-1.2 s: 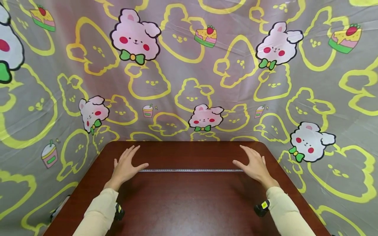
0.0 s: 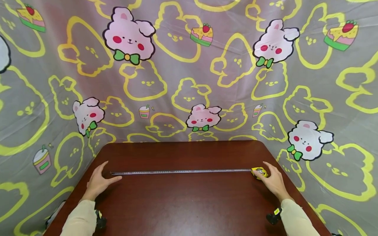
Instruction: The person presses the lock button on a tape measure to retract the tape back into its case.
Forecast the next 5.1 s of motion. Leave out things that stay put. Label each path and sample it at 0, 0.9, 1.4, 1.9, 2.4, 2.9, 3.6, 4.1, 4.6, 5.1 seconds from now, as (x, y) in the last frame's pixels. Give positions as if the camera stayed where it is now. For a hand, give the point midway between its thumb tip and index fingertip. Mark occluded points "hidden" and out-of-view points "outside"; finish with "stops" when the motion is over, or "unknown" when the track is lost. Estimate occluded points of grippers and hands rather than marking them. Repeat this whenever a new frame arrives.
yellow tape measure: (259, 172) (258, 172) (258, 172) (258, 172) (261, 169) (264, 163) (265, 160) (266, 158) (262, 158) (258, 158)
left hand: (113, 169) (113, 175) (112, 175) (111, 174) (108, 171) (107, 163) (103, 157) (104, 156) (107, 157) (109, 156)
right hand: (260, 167) (255, 171) (255, 172) (256, 170) (259, 168) (261, 161) (262, 157) (264, 157) (260, 156) (256, 157)

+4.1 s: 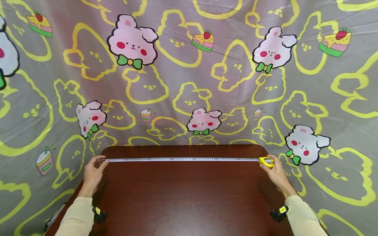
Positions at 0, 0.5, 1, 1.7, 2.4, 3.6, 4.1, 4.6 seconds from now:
yellow tape measure: (266, 161) (263, 161) (259, 161) (254, 161) (250, 161) (245, 162) (242, 162) (239, 163)
left hand: (105, 158) (108, 159) (111, 159) (112, 159) (116, 159) (120, 158) (123, 159) (124, 159)
right hand: (264, 161) (260, 160) (257, 160) (252, 160) (248, 159) (242, 160) (240, 160) (237, 161)

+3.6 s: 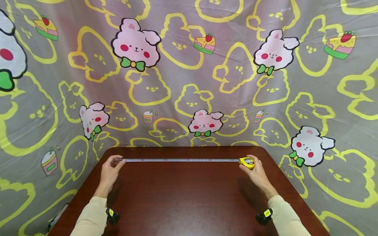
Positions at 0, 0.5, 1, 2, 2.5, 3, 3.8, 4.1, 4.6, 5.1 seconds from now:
yellow tape measure: (247, 163) (244, 163) (241, 163) (235, 165) (233, 165) (230, 166) (227, 165) (226, 164) (225, 164) (222, 164)
left hand: (123, 159) (125, 159) (127, 160) (133, 160) (135, 161) (138, 161) (140, 162) (143, 161) (147, 161) (150, 162)
right hand: (244, 161) (241, 161) (238, 162) (231, 164) (229, 164) (227, 165) (223, 165) (222, 164) (221, 164) (218, 163)

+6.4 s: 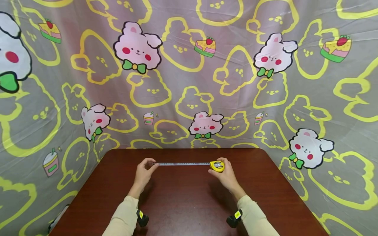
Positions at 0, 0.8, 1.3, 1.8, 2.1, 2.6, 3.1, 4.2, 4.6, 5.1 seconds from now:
yellow tape measure: (217, 166) (213, 167) (211, 167) (210, 167) (209, 167) (206, 168) (203, 167) (199, 169) (196, 169) (193, 169)
left hand: (156, 164) (159, 164) (161, 164) (163, 164) (165, 165) (167, 165) (168, 165) (174, 166) (177, 167) (182, 167)
right hand: (213, 166) (209, 166) (207, 166) (206, 167) (205, 167) (201, 167) (199, 167) (194, 169) (192, 169) (189, 169)

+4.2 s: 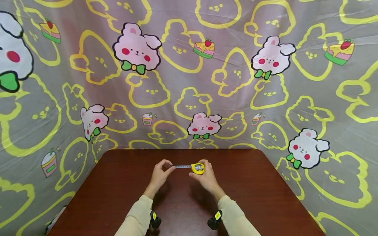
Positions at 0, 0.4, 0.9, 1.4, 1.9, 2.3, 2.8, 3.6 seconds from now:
yellow tape measure: (198, 168) (194, 169) (192, 169) (190, 170) (190, 171) (190, 172) (195, 176) (194, 182)
left hand: (173, 167) (175, 167) (180, 167) (183, 168) (184, 169) (183, 168) (179, 167) (178, 167)
right hand: (193, 169) (190, 169) (188, 169) (187, 170) (186, 172) (186, 172) (191, 177) (191, 184)

